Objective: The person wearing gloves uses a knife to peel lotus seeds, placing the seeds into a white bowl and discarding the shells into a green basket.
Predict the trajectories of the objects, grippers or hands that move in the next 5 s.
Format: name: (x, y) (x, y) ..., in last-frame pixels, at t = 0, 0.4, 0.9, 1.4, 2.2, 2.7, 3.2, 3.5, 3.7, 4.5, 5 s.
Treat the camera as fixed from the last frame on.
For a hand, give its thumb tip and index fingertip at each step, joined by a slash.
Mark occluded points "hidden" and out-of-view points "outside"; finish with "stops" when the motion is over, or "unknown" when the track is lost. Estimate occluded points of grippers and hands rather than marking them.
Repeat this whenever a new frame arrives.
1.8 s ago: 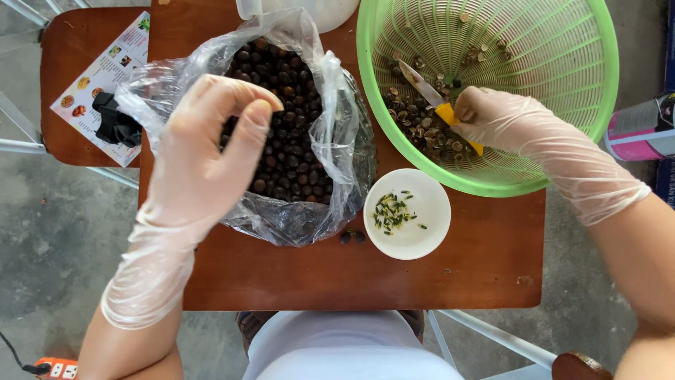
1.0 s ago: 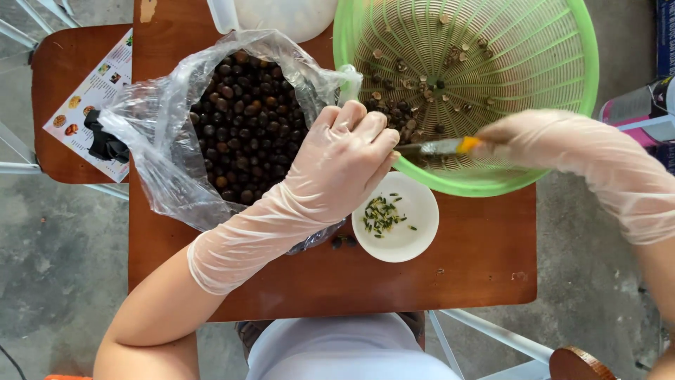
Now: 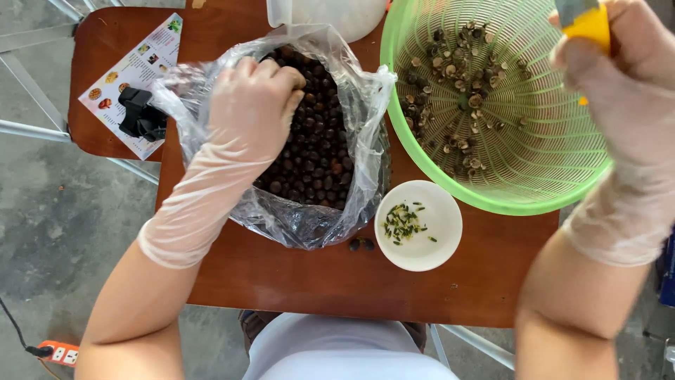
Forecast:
yellow-handled knife: (582, 15) (519, 75) (525, 81) (538, 90) (508, 119) (513, 117) (518, 115) (515, 124) (511, 122) (517, 114) (516, 113)
lotus seed: hidden hidden (310, 57) (513, 64) (508, 88) (507, 105) (503, 108) (518, 97) (512, 99) (511, 102) (504, 99)
left hand: (303, 95)/(295, 87) (306, 109)/(300, 93) (321, 65)/(305, 58) (498, 79)/(511, 52) (506, 100)/(485, 94) (512, 118)/(500, 93) (521, 120)/(487, 110) (518, 109)/(500, 99) (522, 112)/(503, 110) (519, 117)/(502, 100) (515, 113)/(491, 92)
right hand: (575, 43)/(561, 38) (503, 96)/(496, 52) (532, 105)/(516, 60) (550, 112)/(540, 66) (518, 140)/(516, 92) (530, 142)/(511, 115) (530, 141)/(521, 112) (524, 144)/(519, 104) (530, 147)/(514, 115) (543, 140)/(517, 113) (532, 136)/(521, 110)

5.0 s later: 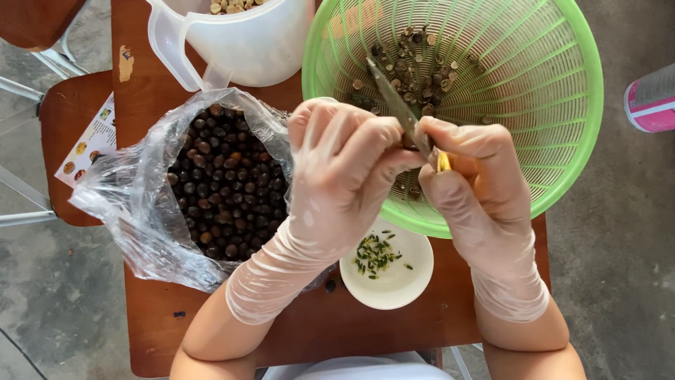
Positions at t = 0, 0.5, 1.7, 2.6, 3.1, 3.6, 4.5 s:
left hand: (423, 154)/(395, 133) (420, 153)/(406, 138) (411, 150)/(397, 127) (417, 153)/(396, 138) (417, 157)/(405, 137) (414, 152)/(398, 143) (415, 155)/(403, 146)
right hand: (445, 179)/(440, 140) (457, 178)/(431, 133) (435, 193)/(425, 136) (445, 180)/(422, 120) (455, 172)/(431, 146) (442, 179)/(421, 129) (457, 171)/(427, 139)

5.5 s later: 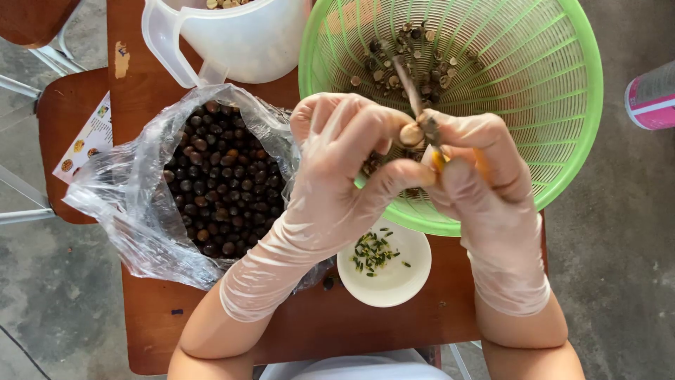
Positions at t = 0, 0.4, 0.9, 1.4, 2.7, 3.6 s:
yellow-handled knife: (432, 141) (426, 148) (422, 148) (422, 153) (448, 122) (433, 148)
lotus seed: (411, 134) (404, 136) (402, 132) (399, 141) (393, 118) (400, 142)
left hand: (424, 165)/(400, 138) (417, 153)/(398, 132) (417, 148)/(388, 141) (421, 162)/(387, 149) (396, 134)/(392, 125) (415, 159)/(394, 145)
right hand: (459, 168)/(433, 138) (447, 177)/(421, 124) (445, 179)/(420, 118) (447, 183)/(421, 125) (475, 133)/(459, 71) (446, 172)/(434, 136)

